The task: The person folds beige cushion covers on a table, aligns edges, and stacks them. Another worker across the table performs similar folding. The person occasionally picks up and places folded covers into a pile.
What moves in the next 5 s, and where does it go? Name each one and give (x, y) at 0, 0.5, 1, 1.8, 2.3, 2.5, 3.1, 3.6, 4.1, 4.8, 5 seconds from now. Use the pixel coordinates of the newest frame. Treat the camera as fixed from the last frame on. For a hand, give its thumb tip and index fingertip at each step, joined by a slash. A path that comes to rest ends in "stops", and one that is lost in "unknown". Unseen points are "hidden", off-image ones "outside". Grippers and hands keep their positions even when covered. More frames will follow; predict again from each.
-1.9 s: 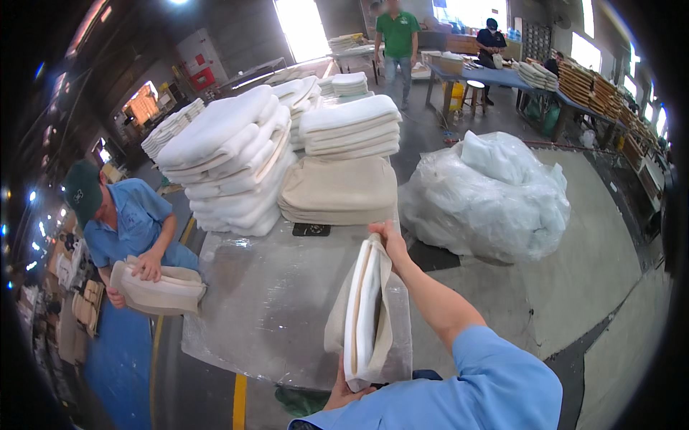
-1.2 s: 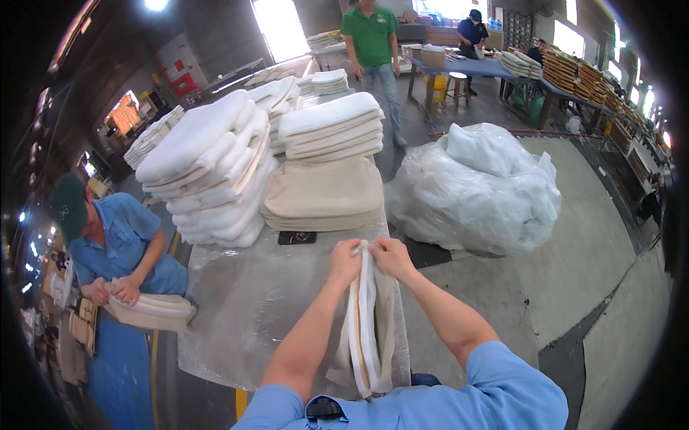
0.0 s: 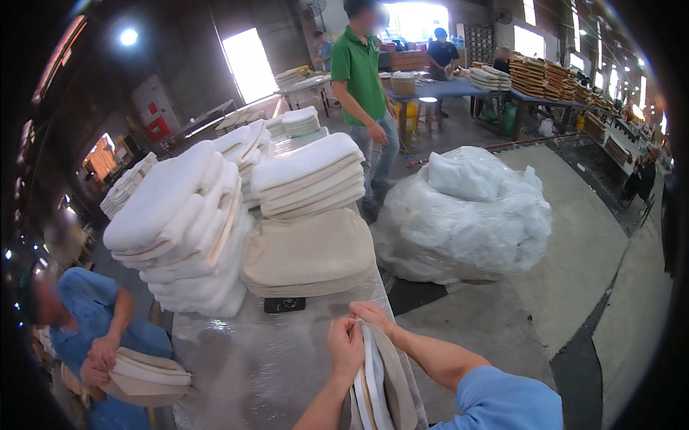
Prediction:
beige cushion cover with white padded insert: (377, 387) (376, 379) (380, 379) (376, 380) (378, 384) (378, 384) (379, 378) (377, 378) (382, 382) (371, 370) (369, 367)
left hand: (357, 324)/(354, 324) (355, 325)/(351, 324) (357, 325)/(354, 323) (352, 324)/(349, 321) (358, 317)/(361, 305) (362, 319)/(365, 307) (362, 307)/(360, 304) (358, 310)/(362, 302) (363, 313)/(362, 313) (356, 326)/(356, 323) (358, 331)/(355, 328)
right hand: (349, 306)/(352, 320) (358, 300)/(351, 312) (357, 306)/(352, 318) (365, 324)/(364, 306) (379, 340)/(366, 310) (379, 327)/(373, 316) (375, 309)/(385, 312) (373, 308)/(378, 313) (365, 324)/(373, 323) (356, 313)/(348, 313) (356, 320)/(349, 310)

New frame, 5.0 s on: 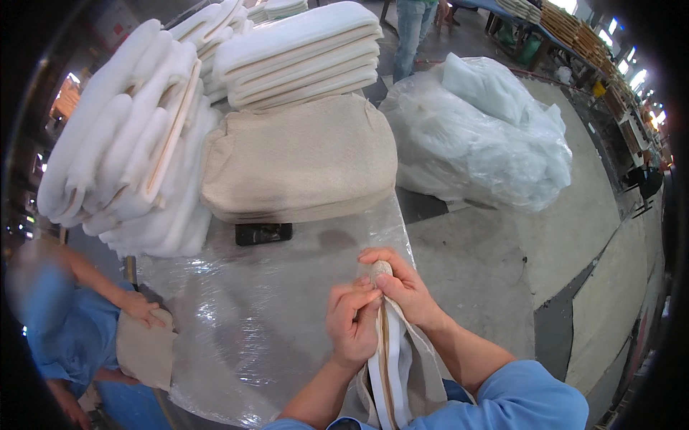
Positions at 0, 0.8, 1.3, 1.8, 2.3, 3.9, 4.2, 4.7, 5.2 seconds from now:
beige cushion cover with white padded insert: (396, 355) (396, 352) (391, 351) (400, 376) outside outside (355, 428) (293, 415) (361, 404)
left hand: (379, 297)/(377, 294) (380, 299)/(379, 297) (368, 290)/(370, 287) (387, 336)/(393, 330) (415, 429)/(318, 400) outside outside outside outside/(329, 426)
right hand: (377, 278)/(365, 260) (383, 258)/(362, 252) (388, 263)/(359, 252) (397, 224)/(366, 253) outside/(388, 415) outside (385, 393)/(367, 374) (357, 338)/(349, 337) (390, 313)/(366, 314)

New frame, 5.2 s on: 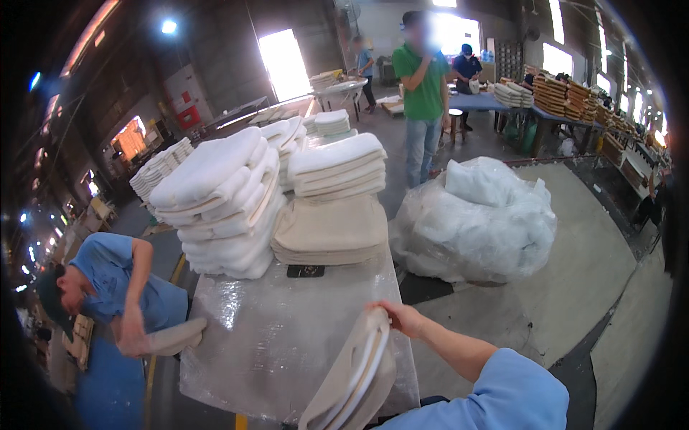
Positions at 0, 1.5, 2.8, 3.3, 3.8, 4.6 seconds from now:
beige cushion cover with white padded insert: (353, 376) (369, 335) (365, 319) (366, 319) (370, 331) (370, 314)
left hand: (320, 408)/(324, 404) (349, 285)/(347, 284) (355, 287)/(354, 285) (366, 264)/(377, 274) (332, 264)/(341, 262) (328, 271)/(338, 261)
right hand: (379, 304)/(366, 309) (352, 273)/(349, 271) (360, 287)/(354, 284) (362, 297)/(358, 293) (372, 237)/(358, 246) (353, 266)/(350, 252)

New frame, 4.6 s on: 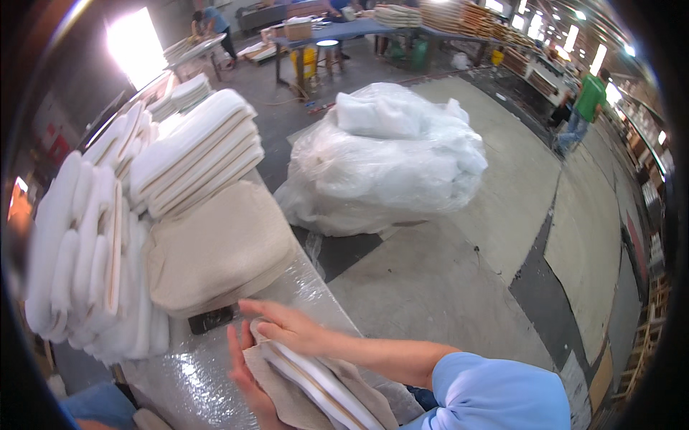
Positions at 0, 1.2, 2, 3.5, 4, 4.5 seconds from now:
beige cushion cover with white padded insert: (321, 389) (381, 361) (380, 404) (366, 410) (370, 428) (358, 423)
left hand: (230, 367)/(234, 328) (321, 396)/(319, 396) (337, 422)/(333, 415) (327, 413)/(321, 414) (326, 426)/(318, 423) outside
right hand: (257, 331)/(242, 304) (394, 286)/(387, 277) (408, 361)/(398, 368) (351, 377)/(353, 374) (363, 366)/(363, 362) (222, 337)/(212, 317)

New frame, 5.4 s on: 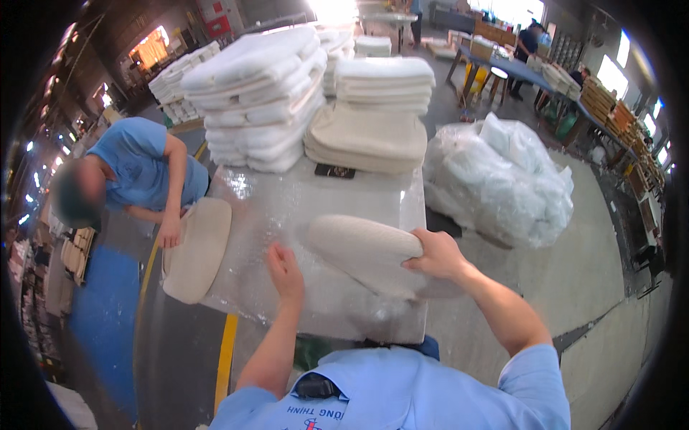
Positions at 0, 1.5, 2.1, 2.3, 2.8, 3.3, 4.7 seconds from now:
beige cushion cover with white padded insert: (364, 254) (397, 311) (419, 322) (410, 323) (405, 319) (402, 321) (399, 315)
left hand: (303, 247)/(292, 238) (414, 277)/(406, 280) (419, 274)/(415, 275) (418, 283)/(412, 283) (390, 283)/(380, 285) (370, 285)/(363, 294) (371, 307)/(365, 304)
right hand: (407, 265)/(412, 242) (435, 300)/(422, 302) (419, 300)/(413, 301) (415, 312)/(411, 311) (432, 270)/(430, 252) (411, 274)/(412, 274) (421, 287)/(411, 283)

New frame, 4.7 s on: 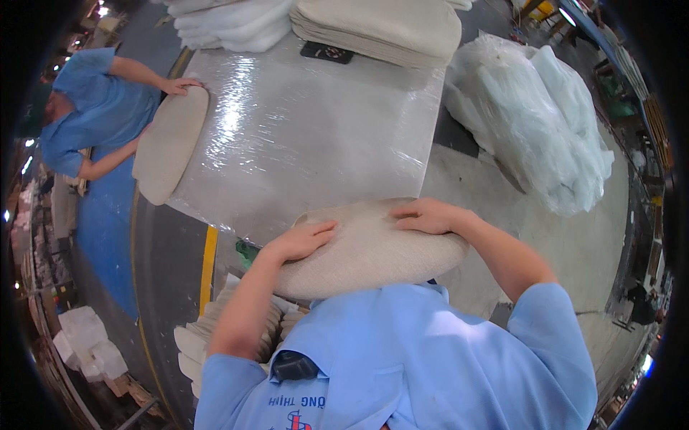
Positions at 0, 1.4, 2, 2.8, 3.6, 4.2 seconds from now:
beige cushion cover with white padded insert: (366, 249) (358, 231) (347, 191) (336, 199) (372, 191) (366, 202)
left hand: (333, 235)/(332, 225) (240, 228)/(266, 219) (248, 204)/(260, 196) (256, 230)/(273, 224) (336, 179)/(357, 167) (389, 104)/(391, 95)
right hand: (400, 224)/(391, 211) (459, 190)/(434, 190) (451, 148)/(426, 143) (424, 145)/(413, 146) (421, 96)/(400, 100) (387, 127)/(396, 119)

